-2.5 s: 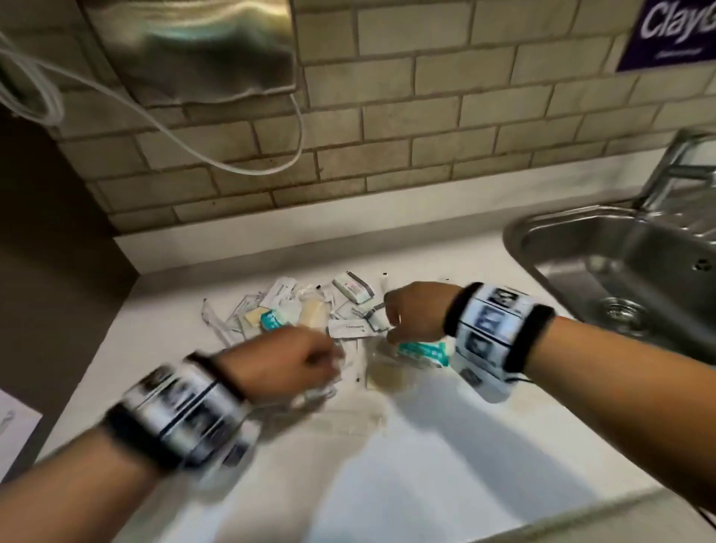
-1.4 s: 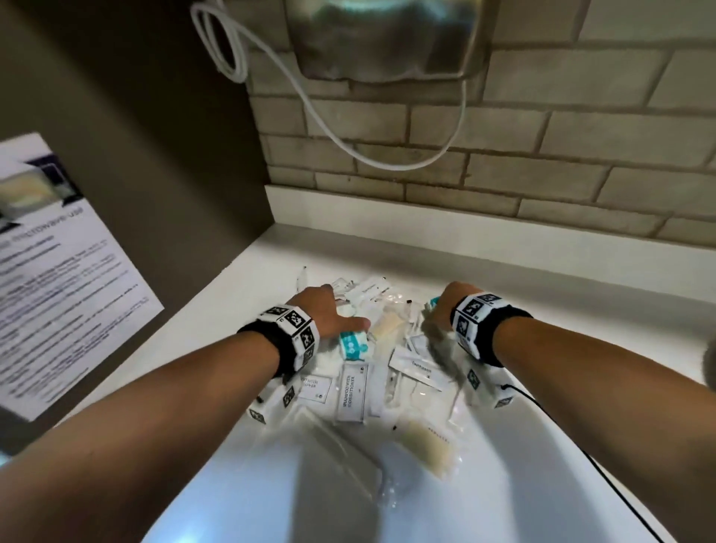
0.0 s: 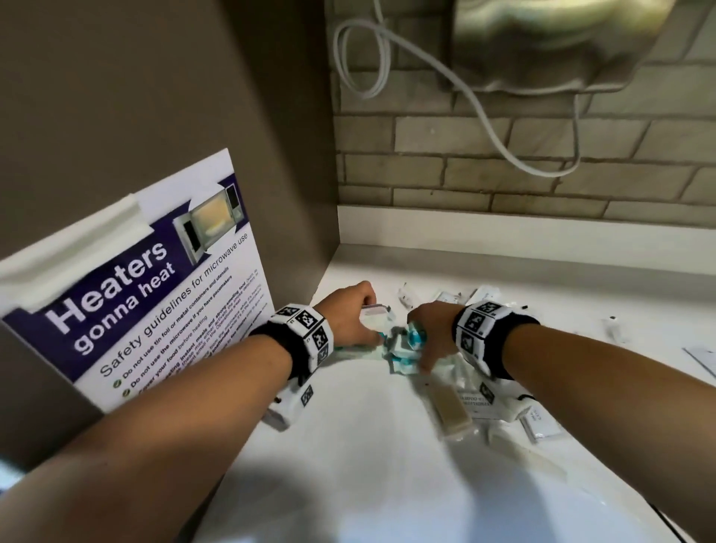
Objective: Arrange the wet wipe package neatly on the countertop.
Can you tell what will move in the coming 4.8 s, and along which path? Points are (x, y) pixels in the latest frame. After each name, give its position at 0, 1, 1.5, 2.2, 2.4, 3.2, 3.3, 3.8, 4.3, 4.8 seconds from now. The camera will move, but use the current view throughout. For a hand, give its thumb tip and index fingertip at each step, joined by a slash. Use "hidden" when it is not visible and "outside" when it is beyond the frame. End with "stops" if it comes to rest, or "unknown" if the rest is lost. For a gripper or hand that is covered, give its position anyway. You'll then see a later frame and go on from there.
teal and white wet wipe packet: (377, 320) (368, 341) (368, 322) (359, 342) stops
teal and white wet wipe packet: hidden hidden hidden hidden hidden (412, 264) (410, 261) (390, 282) (393, 280) (392, 296)
teal and white wet wipe packet: hidden (395, 287) (399, 280) (387, 282) (385, 273) (379, 296) (377, 299) (363, 252) (356, 242) (376, 245)
teal and white wet wipe packet: (415, 334) hidden hidden hidden hidden (431, 235) (434, 233) (434, 242) (434, 251) (409, 255)
left hand: (381, 341)/(371, 309) (357, 347)/(351, 333) (366, 335)/(361, 308) (357, 291)/(345, 298) (378, 247)/(376, 258) (375, 295)/(382, 277) (377, 295)/(374, 271) (363, 230)/(365, 208) (357, 250)/(352, 210) (369, 237)/(367, 222)
right hand: (419, 374)/(415, 342) (381, 305)/(406, 292) (384, 295)/(410, 284) (373, 298)/(397, 287) (373, 291)/(392, 286) (402, 233)/(418, 229) (401, 231)/(418, 233) (393, 257)/(396, 272) (412, 267)/(412, 258) (386, 281)/(388, 267)

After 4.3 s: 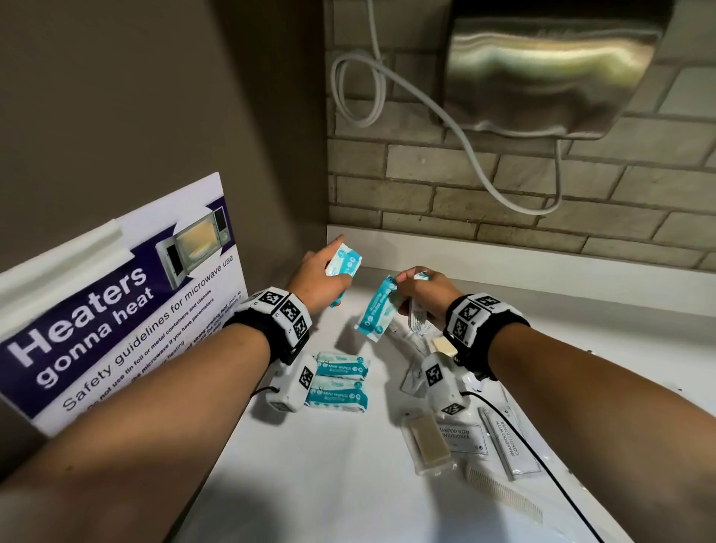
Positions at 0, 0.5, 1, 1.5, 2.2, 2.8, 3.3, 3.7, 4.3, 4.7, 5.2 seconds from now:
teal and white wet wipe packet: (378, 308) (376, 325) (374, 315) (353, 303) (353, 341) (353, 341) (353, 341) (353, 341) (353, 341) (353, 341) (324, 342)
teal and white wet wipe packet: (343, 266) (363, 270) (359, 274) (344, 276) (341, 317) (349, 318) (353, 323) (338, 315) (335, 314) (340, 318) (323, 324)
teal and white wet wipe packet: (420, 280) (395, 283) (396, 275) (397, 297) (375, 290) (351, 299) (334, 305) (332, 301) (330, 301) (328, 299) (340, 303)
left hand: (344, 275)/(341, 234) (356, 262)/(355, 247) (363, 287)/(372, 270) (340, 282)/(343, 263) (337, 331)/(339, 309) (334, 330)/(344, 311) (345, 335)/(343, 319) (338, 332)/(335, 315) (338, 332)/(335, 315) (342, 331)/(339, 315) (341, 386)/(343, 367)
right hand: (398, 294)/(398, 286) (371, 308)/(374, 294) (370, 287)/(372, 278) (385, 301)/(398, 271) (367, 286)/(367, 272) (341, 306)/(329, 295) (345, 317)/(340, 299) (339, 312)/(336, 299) (340, 313)/(336, 300) (341, 313)/(336, 304) (342, 346)/(329, 344)

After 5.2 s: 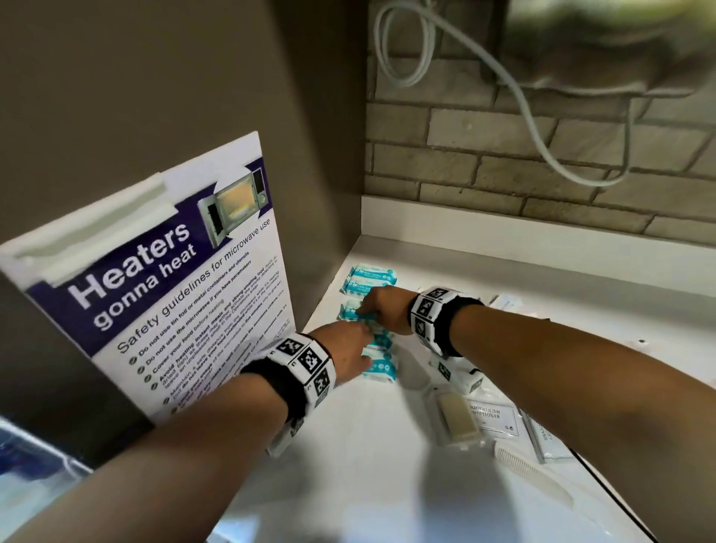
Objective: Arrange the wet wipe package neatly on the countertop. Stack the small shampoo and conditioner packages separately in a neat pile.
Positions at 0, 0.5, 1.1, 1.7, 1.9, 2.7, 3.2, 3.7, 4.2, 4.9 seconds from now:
teal and white wet wipe packet: (378, 367) (378, 367) (378, 367) (374, 367) (362, 360) (356, 346) (358, 346) hidden hidden hidden
teal and white wet wipe packet: (379, 341) (362, 331) (363, 326) hidden hidden hidden hidden hidden hidden hidden
left hand: (370, 356)/(373, 338) (357, 345)/(357, 322) (363, 343)/(360, 317) (370, 373)/(380, 360) (357, 371)/(368, 353) (353, 379)/(353, 330) (356, 370)/(355, 334) (418, 301)/(428, 300) (462, 307)/(435, 298) (510, 263)/(516, 254)
right hand: (373, 318)/(360, 315) (374, 311)/(356, 303) (372, 309)/(359, 305) (369, 322)/(345, 316) (367, 320)/(350, 312) (360, 323)/(345, 317) (357, 326)/(343, 320) (480, 356)/(464, 344) (489, 417)/(476, 383) (546, 403)/(545, 393)

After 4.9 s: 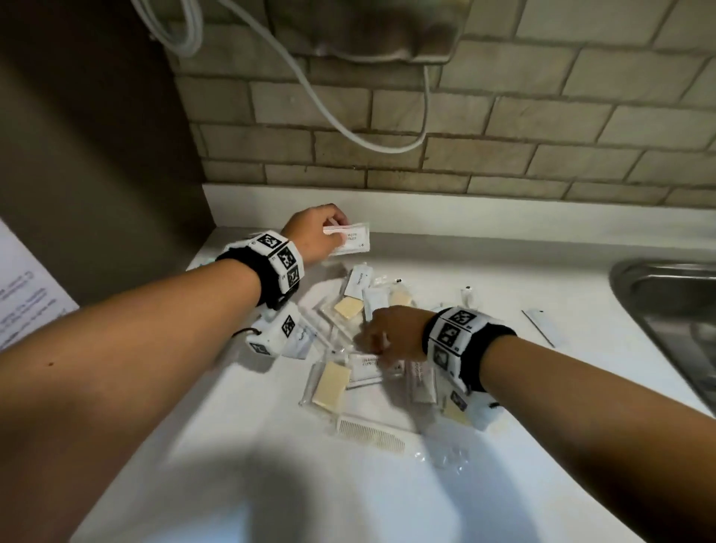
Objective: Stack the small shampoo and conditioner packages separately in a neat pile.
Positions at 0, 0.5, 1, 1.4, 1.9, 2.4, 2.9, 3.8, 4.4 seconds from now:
bunch of white shampoo and conditioner sachets: (348, 238) (410, 280) (391, 267) (393, 267) (404, 263) (440, 261) (408, 258) (420, 262) (392, 285)
white shampoo and conditioner sachet: (402, 385) (402, 385) (403, 372) (414, 348) (446, 248) hidden hidden hidden hidden
left hand: (340, 237)/(346, 227) (420, 254)/(418, 265) (377, 243)/(390, 243) (378, 258)/(394, 242) (389, 251)/(404, 241) (441, 246)/(437, 238) (404, 253)/(404, 239) (416, 256)/(418, 242) (385, 257)/(396, 262)
right hand: (381, 363)/(380, 354) (420, 294)/(435, 269) (424, 387)/(391, 358) (429, 341)/(411, 316) (472, 246)/(480, 237) (452, 266)/(469, 250) (434, 345)/(433, 325) (461, 356)/(438, 318) (418, 279)/(410, 259)

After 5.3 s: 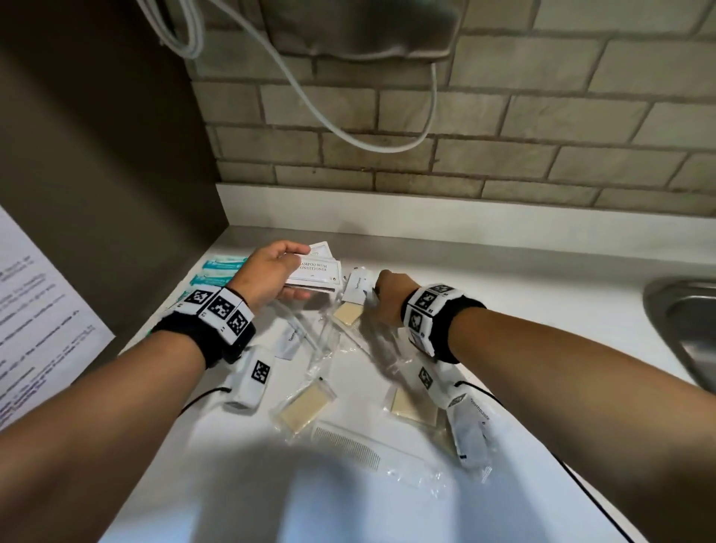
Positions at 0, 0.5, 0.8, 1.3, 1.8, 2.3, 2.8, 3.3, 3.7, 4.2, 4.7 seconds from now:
bunch of white shampoo and conditioner sachets: (314, 270) (402, 274) (443, 282) (430, 284) (428, 272) (429, 261) (282, 221) (263, 253) (291, 264) (279, 263) (310, 290)
wrapped beige soap bar: (304, 406) (304, 406) (304, 406) (304, 406) (304, 406) (304, 406) (304, 406) (304, 406) (304, 406) (324, 416) (387, 394)
wrapped beige soap bar: (412, 405) (412, 405) (412, 405) (412, 405) (412, 405) (412, 405) (412, 405) (413, 410) (411, 420) stops
white comb in clear wrapper: (369, 453) (369, 453) (369, 453) (369, 453) (369, 453) (369, 453) (369, 453) (369, 453) (369, 453) (368, 457) (407, 476)
small white toothpaste sachet: (288, 341) (288, 341) (288, 341) (288, 341) (288, 341) (288, 341) (288, 341) (288, 341) (288, 341) (291, 347) (358, 351)
left hand: (296, 260)/(311, 253) (385, 259)/(400, 259) (425, 266)/(443, 269) (433, 265)/(448, 266) (420, 260)/(432, 254) (417, 252)/(417, 240) (265, 212)/(271, 191) (248, 244)/(256, 227) (278, 254)/(288, 235) (264, 254)/(275, 234) (298, 283)/(310, 260)
right hand: (367, 311)/(381, 299) (490, 304)/(480, 299) (545, 298)/(538, 291) (476, 257)/(476, 227) (466, 270)/(496, 239) (424, 273)/(456, 247) (294, 356)/(300, 288) (302, 379)/(303, 316) (348, 382)/(350, 339) (294, 417)/(287, 354) (324, 328)/(351, 269)

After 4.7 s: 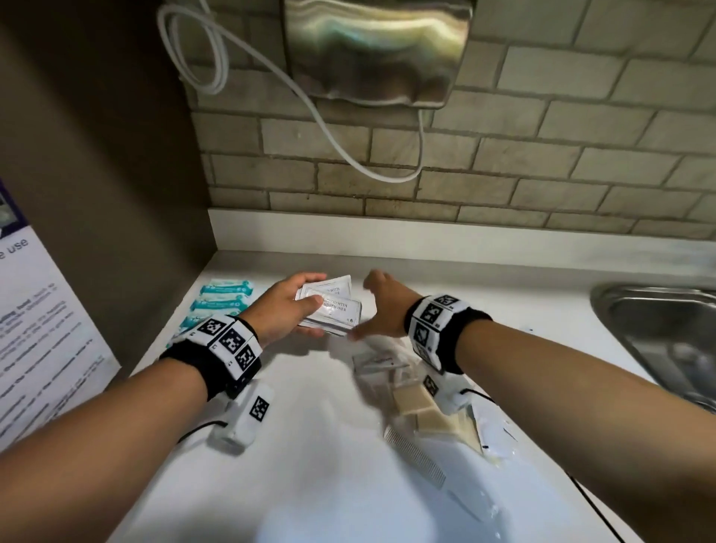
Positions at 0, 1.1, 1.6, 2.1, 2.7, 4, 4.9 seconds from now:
bunch of white shampoo and conditioner sachets: (331, 306) (314, 350) (312, 349) (307, 351) (299, 317) (298, 284) (308, 291)
left hand: (321, 300)/(329, 278) (304, 360)/(309, 345) (313, 371)/(307, 346) (298, 358)/(302, 350) (293, 326)/(286, 298) (288, 287)/(278, 271) (386, 361)/(384, 355)
right hand: (348, 341)/(363, 285) (315, 367)/(319, 342) (321, 360)/(325, 344) (330, 359)/(331, 343) (320, 330)/(327, 316) (311, 294)/(323, 291) (433, 324)/(434, 304)

